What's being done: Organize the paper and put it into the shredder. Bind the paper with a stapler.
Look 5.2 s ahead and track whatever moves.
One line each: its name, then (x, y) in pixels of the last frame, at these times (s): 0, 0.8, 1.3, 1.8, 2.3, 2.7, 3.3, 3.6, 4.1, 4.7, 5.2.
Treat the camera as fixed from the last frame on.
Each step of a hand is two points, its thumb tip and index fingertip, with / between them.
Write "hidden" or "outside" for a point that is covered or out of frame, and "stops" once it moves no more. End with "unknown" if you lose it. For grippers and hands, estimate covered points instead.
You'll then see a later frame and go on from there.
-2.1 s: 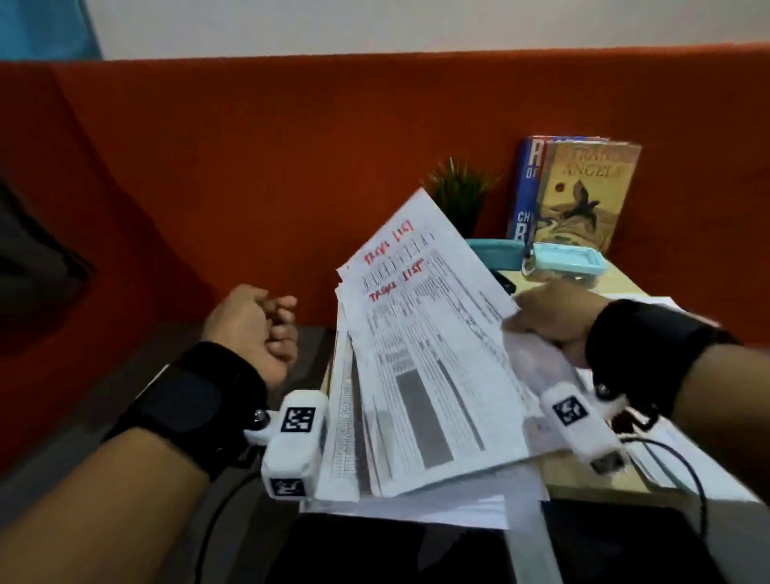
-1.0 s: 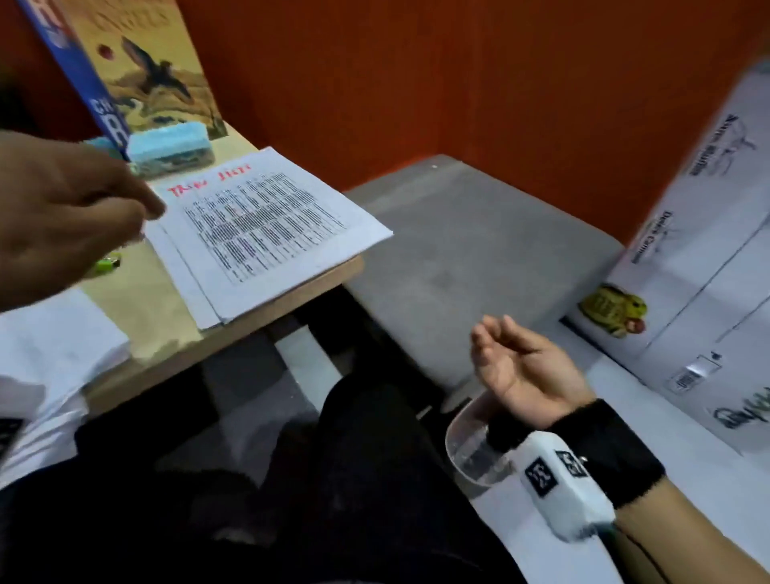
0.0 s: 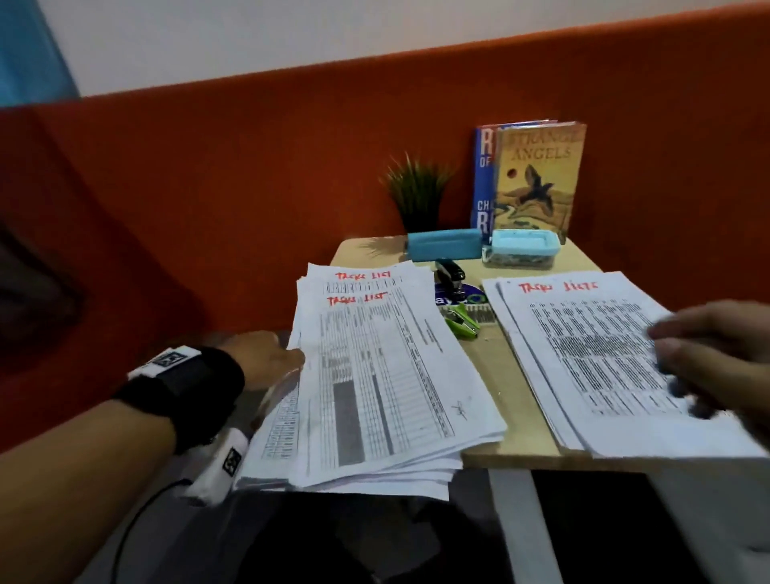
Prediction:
task list sheets with a dark grey bar: (385, 371) (421, 337) (352, 146) (362, 169) (375, 241) (377, 242) (371, 203) (364, 212) (346, 78) (373, 229) (306, 169)
left hand: (304, 354)/(271, 381) (298, 379)/(290, 372) (261, 127)/(268, 120) (265, 153)/(282, 148) (273, 197)/(284, 179) (281, 198)/(289, 173) (273, 184)/(271, 191) (265, 138)/(250, 71) (255, 130)/(265, 127) (293, 244)/(298, 230) (260, 247)/(277, 247)
right hand: (592, 311)/(596, 324) (463, 289)/(462, 290) (414, 164)/(412, 142) (396, 146)/(415, 137) (406, 188)/(414, 161) (407, 191)/(411, 166) (403, 90)/outside (390, 153)/(396, 159) (386, 140)/(402, 124) (403, 243)/(417, 224) (424, 249)/(424, 240)

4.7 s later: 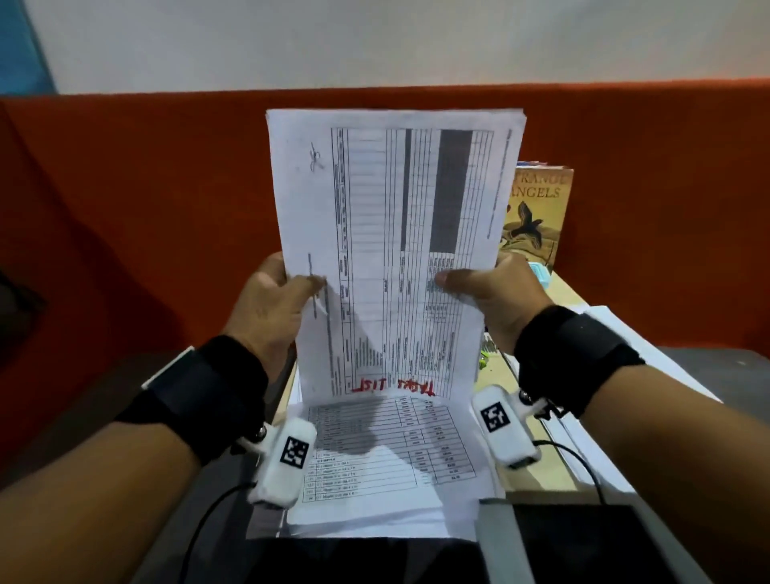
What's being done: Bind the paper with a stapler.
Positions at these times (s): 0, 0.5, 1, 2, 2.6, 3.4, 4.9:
task list sheets with a dark grey bar: (391, 259) (322, 189) (359, 278) (317, 321) (326, 297) (366, 275) (299, 325)
black stapler: hidden hidden hidden hidden (515, 120) (518, 98) (459, 307)
left hand: (316, 273)/(321, 258) (278, 273)/(300, 275) (211, 221)/(141, 176) (291, 321)/(293, 330) (272, 299)/(288, 289) (299, 255)/(326, 229) (263, 315)/(278, 310)
right hand: (433, 279)/(442, 259) (451, 285)/(450, 276) (463, 198)/(458, 194) (436, 287)/(446, 286) (517, 72)/(512, 87) (545, 21)/(520, 86) (447, 284)/(453, 286)

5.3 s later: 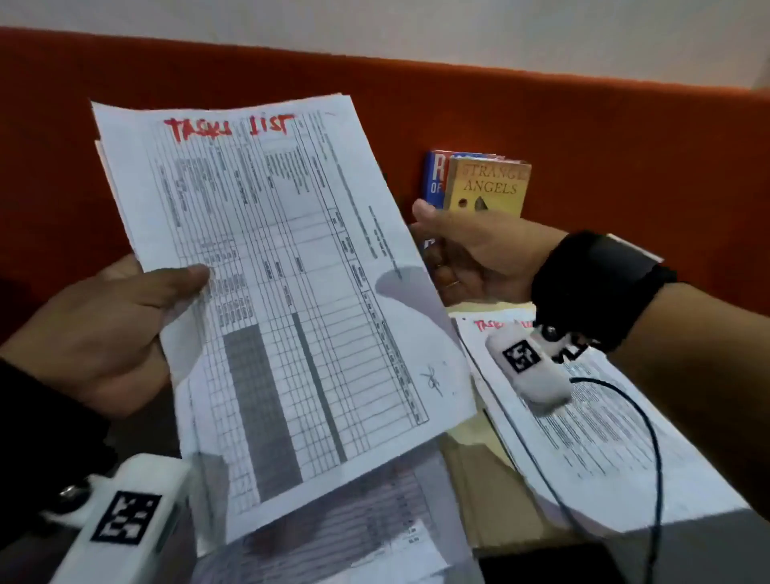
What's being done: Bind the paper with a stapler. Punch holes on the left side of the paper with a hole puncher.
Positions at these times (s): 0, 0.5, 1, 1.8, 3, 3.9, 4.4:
task list sheets with a dark grey bar: (289, 307) (616, 352) (588, 414) (511, 376) stops
task list sheets with a printed table: (367, 512) (367, 512) (367, 512) (299, 503) (336, 425) (258, 364) (248, 334)
small green hole puncher: (413, 353) (413, 353) (413, 353) (413, 353) hidden (390, 277) (304, 370)
left hand: (206, 287)/(224, 250) (282, 404)/(290, 392) (245, 514)/(225, 492) (276, 469)/(245, 439) (271, 391)/(273, 388) (219, 307)/(244, 292) (257, 335)/(291, 325)
right hand: (410, 217)/(398, 248) (685, 345)/(672, 346) (648, 468)/(682, 470) (391, 424)/(446, 435) (415, 354)/(434, 375) (363, 279)/(363, 272) (281, 397)/(290, 360)

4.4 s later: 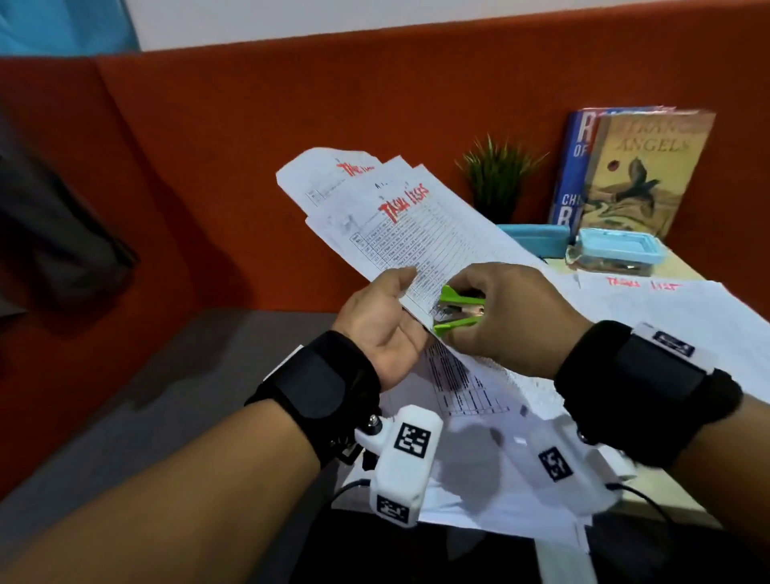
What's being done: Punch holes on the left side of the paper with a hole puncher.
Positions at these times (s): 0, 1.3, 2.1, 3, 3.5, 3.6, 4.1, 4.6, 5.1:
task list sheets with a printed table: (439, 259) (427, 244) (431, 285) (434, 274) (430, 272) (424, 282) (426, 295) (429, 294) (431, 280)
small green hole puncher: (457, 309) (442, 296) (453, 317) (436, 317) (432, 317) (429, 321) (444, 331) (440, 334) (432, 332)
left hand: (416, 279)/(440, 274) (429, 275)/(459, 280) (399, 293)/(426, 283) (399, 282)/(420, 273) (420, 301)/(422, 300) (411, 305)/(412, 301) (393, 304)/(411, 297) (414, 309)/(424, 306) (421, 304)/(425, 306)
right hand: (440, 328)/(446, 300) (430, 305)/(437, 299) (438, 334)/(462, 322) (419, 335)/(449, 330) (422, 333)/(432, 330) (422, 333)/(428, 327) (432, 346)/(448, 338) (428, 353)/(442, 339) (414, 347)/(444, 343)

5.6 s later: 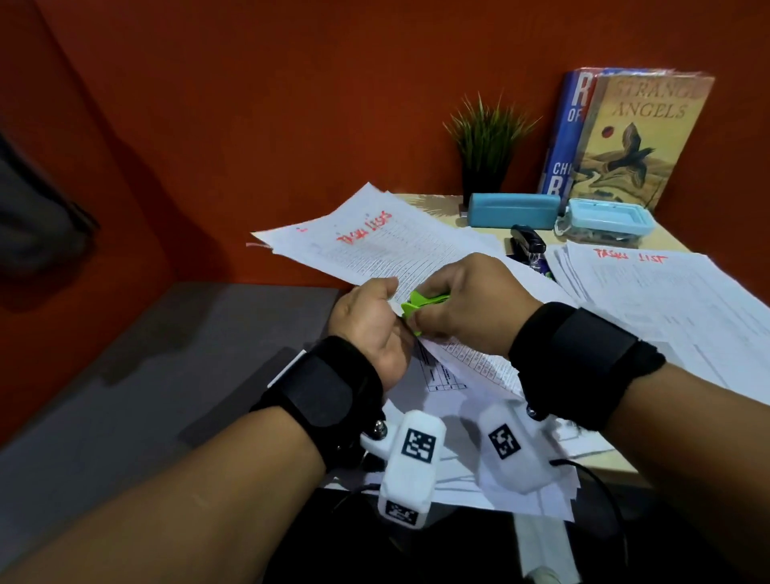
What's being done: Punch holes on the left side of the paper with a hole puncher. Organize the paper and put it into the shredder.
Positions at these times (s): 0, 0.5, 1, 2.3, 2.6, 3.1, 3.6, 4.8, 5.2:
task list sheets with a printed table: (409, 267) (411, 285) (417, 293) (402, 261) (418, 241) (483, 148) (513, 95) (479, 190) (466, 276)
small green hole puncher: (421, 307) (449, 290) (464, 303) (644, 318) (662, 333) stops
left hand: (401, 289)/(408, 293) (379, 297)/(390, 286) (384, 304)/(389, 295) (338, 257)/(349, 231) (347, 239)/(364, 208) (389, 161)/(401, 114) (420, 85)/(440, 47) (351, 203)/(356, 187) (366, 364)/(383, 368)
right hand: (411, 320)/(419, 317) (438, 284)/(436, 287) (456, 322)/(455, 294) (632, 342)/(651, 308) (585, 252)/(612, 211) (565, 121)/(560, 96) (604, 119)/(587, 74) (544, 208)/(557, 205) (540, 231)/(528, 218)

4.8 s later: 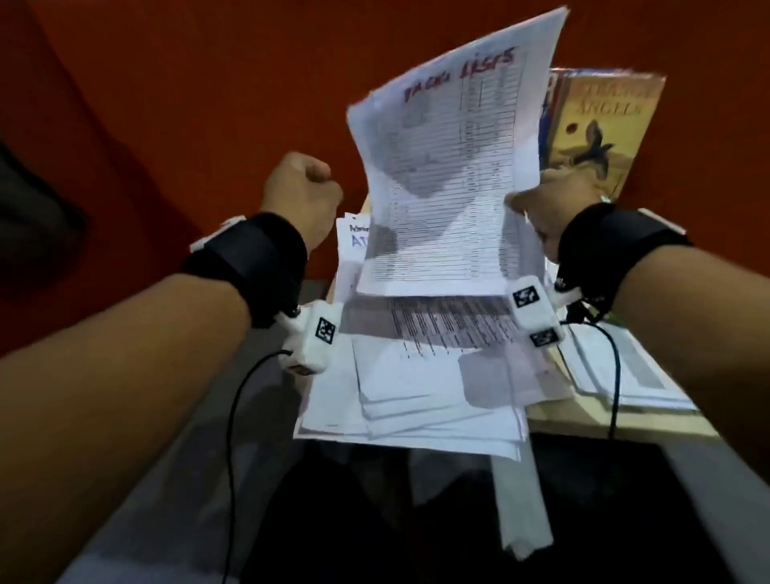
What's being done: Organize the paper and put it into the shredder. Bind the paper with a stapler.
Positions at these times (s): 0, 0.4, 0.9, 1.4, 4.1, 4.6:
task list sheets with a printed table: (448, 181) (439, 261) (440, 267) (440, 267) (440, 267) (447, 268)
left hand: (329, 192)/(334, 177) (343, 336)/(358, 339) (415, 514)/(461, 492) (375, 444)/(424, 396) (377, 242)/(373, 255) (397, 272)/(377, 277)
right hand: (504, 196)/(514, 193) (501, 217)/(492, 206) (457, 345)/(402, 349) (468, 394)/(429, 394) unknown

